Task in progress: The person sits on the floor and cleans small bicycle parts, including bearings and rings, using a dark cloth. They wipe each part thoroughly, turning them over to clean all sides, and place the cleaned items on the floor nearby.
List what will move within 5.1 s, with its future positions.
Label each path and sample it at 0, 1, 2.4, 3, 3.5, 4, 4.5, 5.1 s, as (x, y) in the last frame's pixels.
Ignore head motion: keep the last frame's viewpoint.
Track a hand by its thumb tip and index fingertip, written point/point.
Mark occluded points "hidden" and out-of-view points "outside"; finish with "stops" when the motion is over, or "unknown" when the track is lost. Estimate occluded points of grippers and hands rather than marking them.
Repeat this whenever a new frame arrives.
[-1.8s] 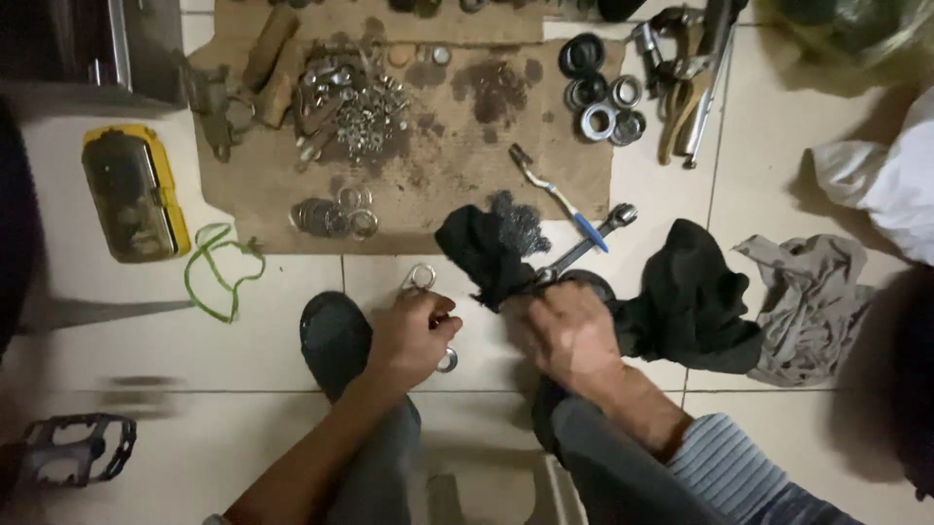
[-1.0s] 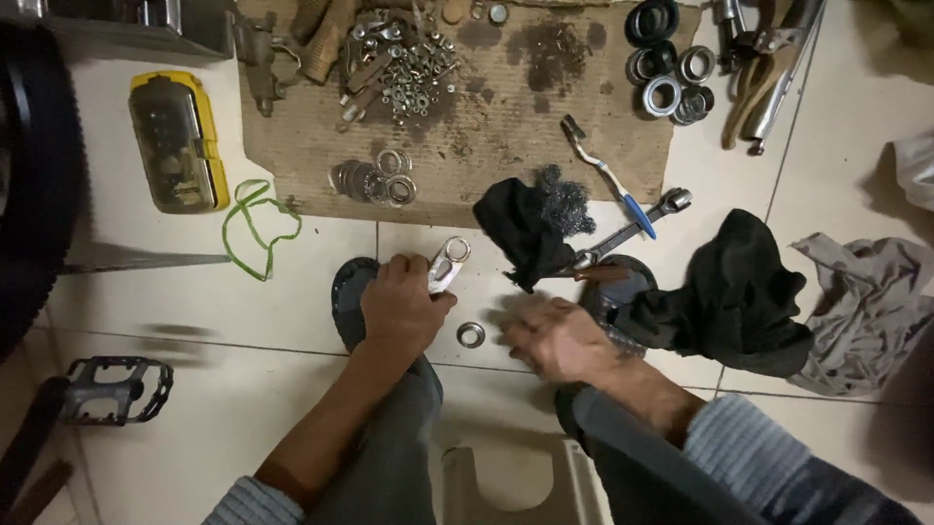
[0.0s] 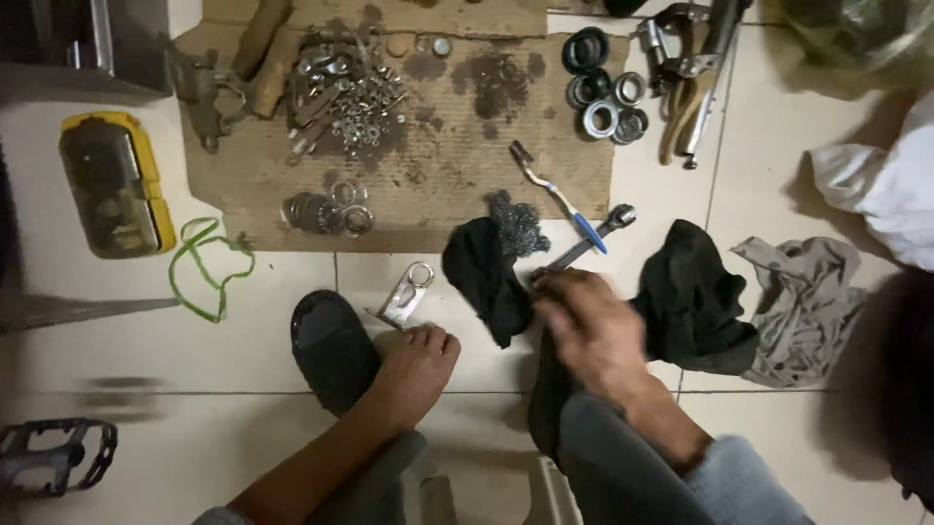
silver bearing ring: hidden (522, 286) hidden (557, 330) (555, 324) (552, 317) (530, 299) (532, 304)
large dark cloth: (692, 303) (677, 295) (561, 297) (554, 286) (560, 317) (570, 323) (565, 323) (545, 326)
left hand: (445, 350)/(448, 343) (499, 283)/(527, 285) (579, 346)/(583, 342) (564, 357)/(564, 308) (549, 330)/(565, 303) (565, 351)/(556, 281) (543, 319)/(535, 286) (540, 320)/(537, 287)
right hand: (536, 302)/(543, 283) (644, 351)/(645, 352) (579, 350)/(577, 326) (569, 330)/(568, 324) (580, 330)/(587, 304) (582, 328)/(583, 297) (594, 306)/(590, 282) (564, 312)/(565, 293)

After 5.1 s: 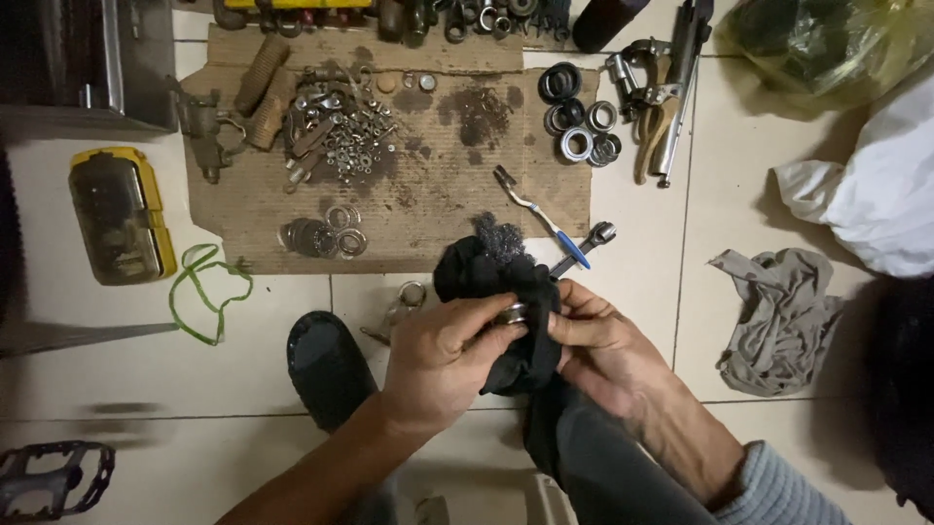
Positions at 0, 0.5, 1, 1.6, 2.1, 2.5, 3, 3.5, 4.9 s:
silver bearing ring: (511, 314) (503, 288) (491, 284) hidden hidden hidden hidden hidden hidden
large dark cloth: (525, 335) (529, 327) (552, 335) outside hidden hidden hidden hidden hidden
left hand: (520, 329)/(515, 298) (510, 304)/(511, 281) (497, 298)/(485, 268) unknown
right hand: (542, 322)/(543, 304) (543, 305)/(544, 283) (625, 298)/(612, 305) outside unknown

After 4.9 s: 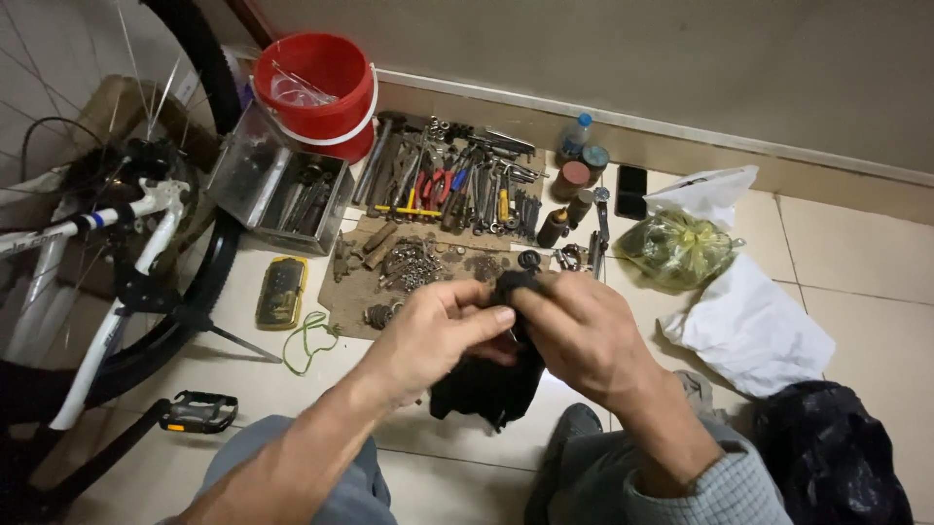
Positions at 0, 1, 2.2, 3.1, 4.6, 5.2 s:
silver bearing ring: hidden (501, 280) (521, 297) (515, 298) (511, 286) hidden
large dark cloth: (493, 372) (507, 352) (525, 344) (509, 361) (503, 359) (498, 362)
left hand: (511, 318)/(514, 313) (511, 316)/(513, 259) (531, 319)/(520, 288) (521, 312)/(518, 295) (519, 304)/(516, 282) (511, 301)/(511, 282)
right hand: (527, 311)/(513, 303) (524, 294)/(517, 270) (541, 300)/(532, 275) (544, 306)/(526, 293) (539, 291)/(525, 275) (522, 290)/(515, 280)

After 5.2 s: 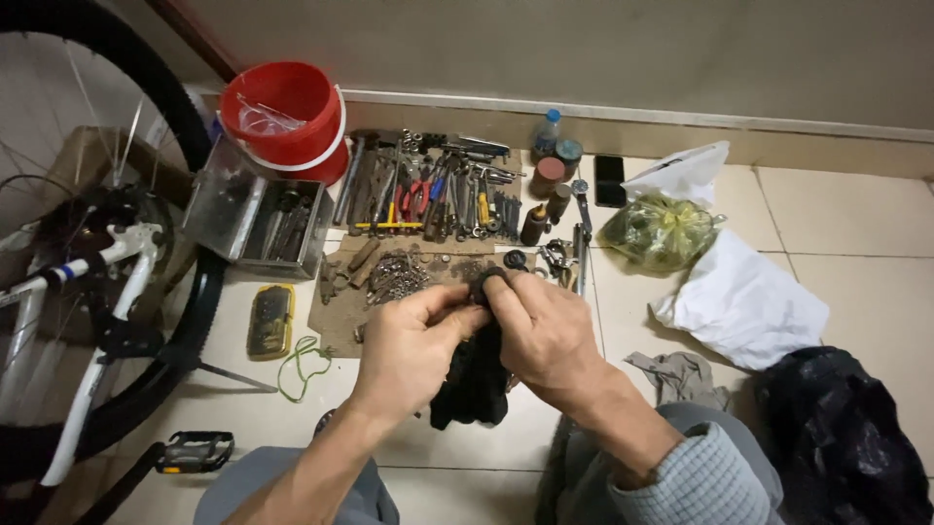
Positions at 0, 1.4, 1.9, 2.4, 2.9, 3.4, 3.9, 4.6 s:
silver bearing ring: hidden hidden (470, 292) (484, 304) (498, 315) (497, 318) (476, 311) (464, 293)
large dark cloth: (476, 372) (467, 334) (475, 334) (490, 342) (503, 348) (506, 347) (508, 329) (483, 342)
left hand: (484, 309)/(482, 290) (465, 291)/(464, 267) (480, 298)/(484, 280) (487, 299)/(489, 324) (514, 327)/(494, 320) (508, 337)/(485, 320) (480, 321)/(477, 297) (452, 319)/(465, 295)
right hand: (492, 297)/(484, 288) (515, 323)/(489, 288) (486, 331)/(489, 270) (509, 316)/(491, 297) (493, 321)/(485, 301) (492, 314)/(482, 301) (507, 308)/(502, 279) (485, 303)/(476, 288)

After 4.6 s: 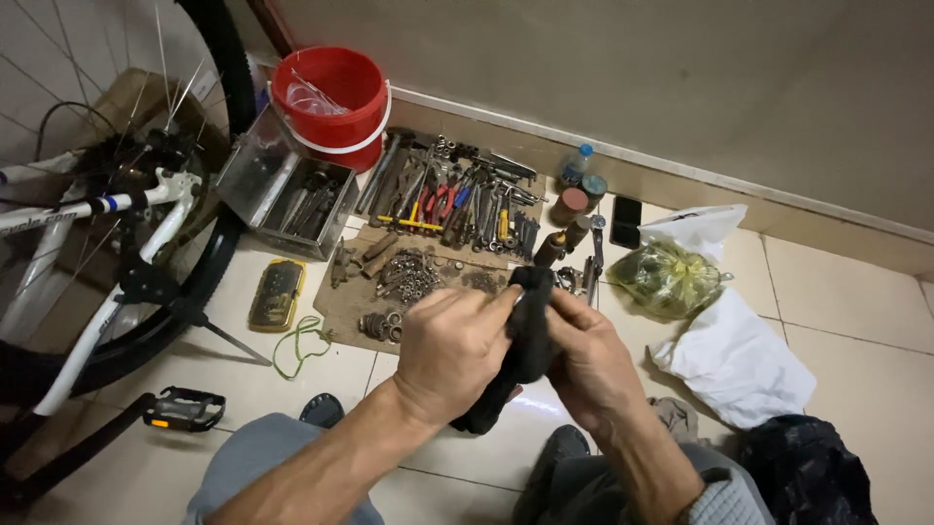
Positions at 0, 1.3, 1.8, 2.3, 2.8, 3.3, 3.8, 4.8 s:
silver bearing ring: (517, 293) (511, 295) (520, 299) (529, 304) (525, 314) (521, 322) (519, 323) hidden
large dark cloth: (522, 343) (508, 359) (522, 355) (535, 345) (541, 324) (533, 340) (518, 346) (525, 351)
left hand: (501, 315)/(517, 295) (504, 311)/(517, 286) (517, 325)/(530, 300) (540, 328)/(539, 299) (516, 322)/(517, 333) (520, 331)/(523, 322) (508, 331)/(520, 314) (510, 327)/(530, 314)
right hand: (533, 307)/(523, 291) (534, 318)/(516, 281) (545, 301)/(517, 314) (591, 263)/(556, 278) (567, 292)/(576, 266) (533, 308)/(531, 307) (529, 302)/(507, 295) (531, 317)/(525, 294)

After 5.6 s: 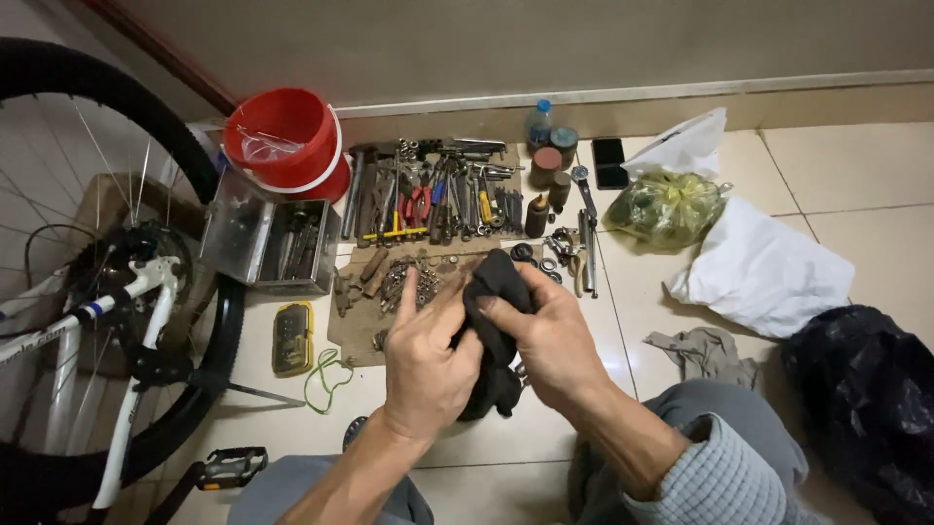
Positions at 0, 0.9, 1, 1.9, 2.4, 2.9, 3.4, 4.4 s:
left hand: (467, 323)/(480, 291) (465, 316)/(479, 276) (467, 317)/(481, 273) (481, 312)/(479, 277) (467, 310)/(458, 266) (466, 303)/(468, 284) (458, 286)/(462, 266) (475, 308)/(471, 285)
right hand: (478, 301)/(477, 277) (484, 307)/(475, 269) (494, 310)/(479, 300) (489, 296)/(497, 277) (495, 289)/(484, 287) (473, 296)/(481, 293) (473, 293)/(477, 294) (473, 280)/(473, 298)

